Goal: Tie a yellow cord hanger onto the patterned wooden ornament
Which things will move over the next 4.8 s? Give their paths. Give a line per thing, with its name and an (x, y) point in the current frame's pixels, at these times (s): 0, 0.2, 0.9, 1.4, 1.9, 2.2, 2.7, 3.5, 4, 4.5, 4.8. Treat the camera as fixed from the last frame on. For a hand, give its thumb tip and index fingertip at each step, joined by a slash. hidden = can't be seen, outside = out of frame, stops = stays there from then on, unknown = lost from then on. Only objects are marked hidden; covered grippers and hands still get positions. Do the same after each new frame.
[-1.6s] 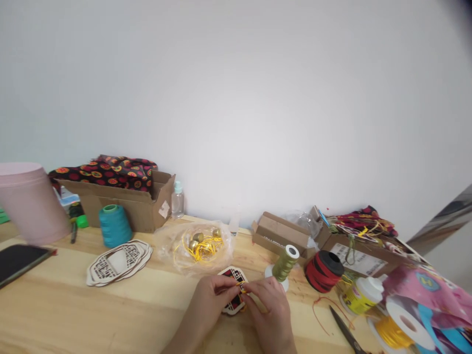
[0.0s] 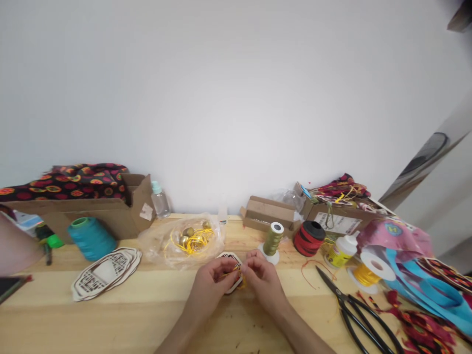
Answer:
left hand: (240, 272)/(240, 266) (237, 269)/(237, 265) (239, 273)/(238, 273) (240, 276)/(240, 274) (239, 273)/(240, 276) (239, 274)/(239, 275) (242, 271)/(244, 270) (241, 270)/(240, 271) (244, 275)/(243, 278) (241, 267)/(242, 272) (239, 267)/(240, 276)
right hand: (244, 265)/(242, 274) (250, 260)/(255, 277) (303, 240)/(297, 252) (310, 245)/(305, 254) (284, 262)/(273, 266) (237, 275)/(232, 275) (241, 264)/(234, 274) (245, 262)/(238, 269) (245, 264)/(240, 276) (247, 263)/(242, 275) (248, 261)/(244, 275)

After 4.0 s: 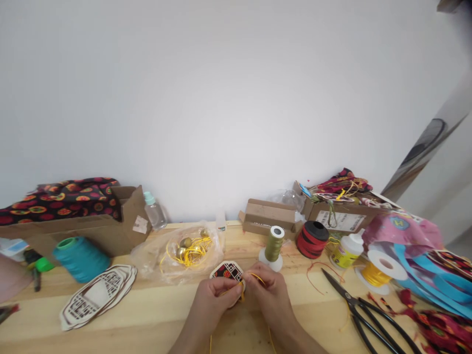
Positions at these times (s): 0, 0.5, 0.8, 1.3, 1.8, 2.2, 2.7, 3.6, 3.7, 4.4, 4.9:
left hand: (245, 287)/(245, 290) (241, 280)/(243, 284) (239, 279)/(241, 288) (242, 285)/(243, 279) (243, 286)/(244, 285) (243, 285)/(244, 279) (245, 285)/(244, 286) (243, 286)/(243, 288) (242, 285)/(243, 288) (238, 278)/(238, 282) (236, 279)/(238, 284)
right hand: (245, 275)/(241, 289) (247, 274)/(243, 288) (248, 273)/(245, 288) (246, 274)/(243, 287) (245, 272)/(242, 284) (247, 271)/(245, 284) (246, 272)/(242, 284) (248, 270)/(254, 287) (249, 270)/(256, 287) (252, 265)/(249, 280) (258, 267)/(248, 275)

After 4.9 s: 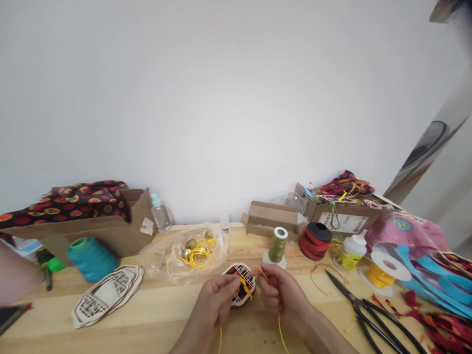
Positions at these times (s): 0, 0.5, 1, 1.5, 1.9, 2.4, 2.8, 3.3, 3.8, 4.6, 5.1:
left hand: (242, 278)/(243, 283) (241, 280)/(241, 284) (244, 279)/(245, 285) (244, 289)/(249, 290) (246, 284)/(246, 298) (246, 284)/(249, 287) (243, 285)/(245, 281) (249, 289)/(246, 279) (244, 285)/(242, 277) (245, 288)/(245, 284) (246, 286)/(247, 290)
right hand: (263, 266)/(254, 274) (265, 273)/(260, 270) (264, 275)/(261, 272) (242, 295)/(229, 273) (246, 293)/(233, 286) (248, 285)/(236, 281) (246, 286)/(237, 279) (253, 289)/(249, 294) (317, 272)/(307, 315) (248, 287)/(246, 295) (250, 281)/(247, 288)

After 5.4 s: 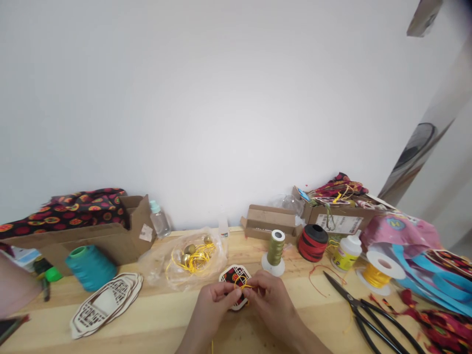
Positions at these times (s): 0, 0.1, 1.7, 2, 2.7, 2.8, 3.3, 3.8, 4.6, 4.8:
yellow knotted cord: (244, 287) (245, 288) (242, 300) (242, 297) (241, 293) (243, 297) (245, 296) (242, 288) stops

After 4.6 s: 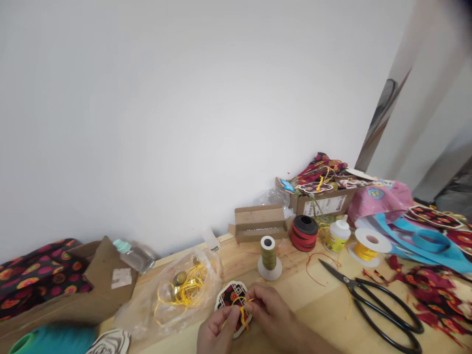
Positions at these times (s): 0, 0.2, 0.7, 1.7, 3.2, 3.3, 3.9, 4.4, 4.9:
yellow knotted cord: (243, 312) (245, 309) (243, 312) (242, 321) (243, 321) (243, 322) (237, 320) stops
left hand: (240, 307)/(246, 305) (243, 310)/(245, 305) (242, 313)/(243, 311) (240, 315)/(242, 311) (243, 317)/(244, 318) (244, 320)/(245, 321) (233, 316)/(237, 319) (230, 315)/(230, 324) (232, 313)/(232, 320)
right hand: (248, 306)/(247, 312) (248, 305)/(247, 312) (250, 298)/(250, 305) (244, 312)/(239, 297) (246, 307)/(245, 317) (246, 308)/(245, 317) (242, 309)/(240, 323) (242, 306)/(240, 320) (245, 304)/(244, 318)

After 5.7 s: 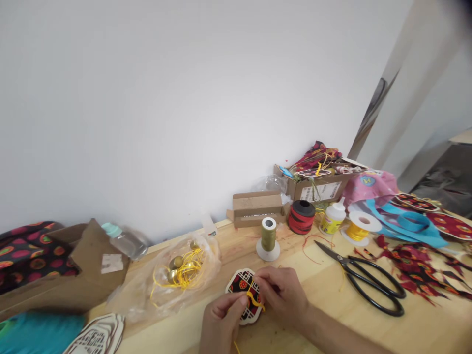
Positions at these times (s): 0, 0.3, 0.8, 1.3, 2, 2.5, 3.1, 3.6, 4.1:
yellow knotted cord: (251, 297) (251, 296) (249, 294) (248, 292) (251, 298) (250, 301) (249, 306) (240, 301) (249, 302)
left hand: (250, 294)/(251, 302) (244, 294)/(249, 297) (250, 294)/(250, 295) (245, 292)/(250, 292) (243, 293)/(248, 301) (244, 295)/(252, 303) (246, 303)/(252, 303) (236, 295)/(241, 297) (248, 301)/(252, 301)
right hand: (257, 279)/(254, 291) (255, 278)/(253, 289) (249, 283)/(251, 291) (252, 286)/(251, 288) (252, 291)/(250, 290) (253, 287)/(254, 288) (258, 279)/(257, 284) (275, 270)/(270, 265) (248, 290)/(248, 293)

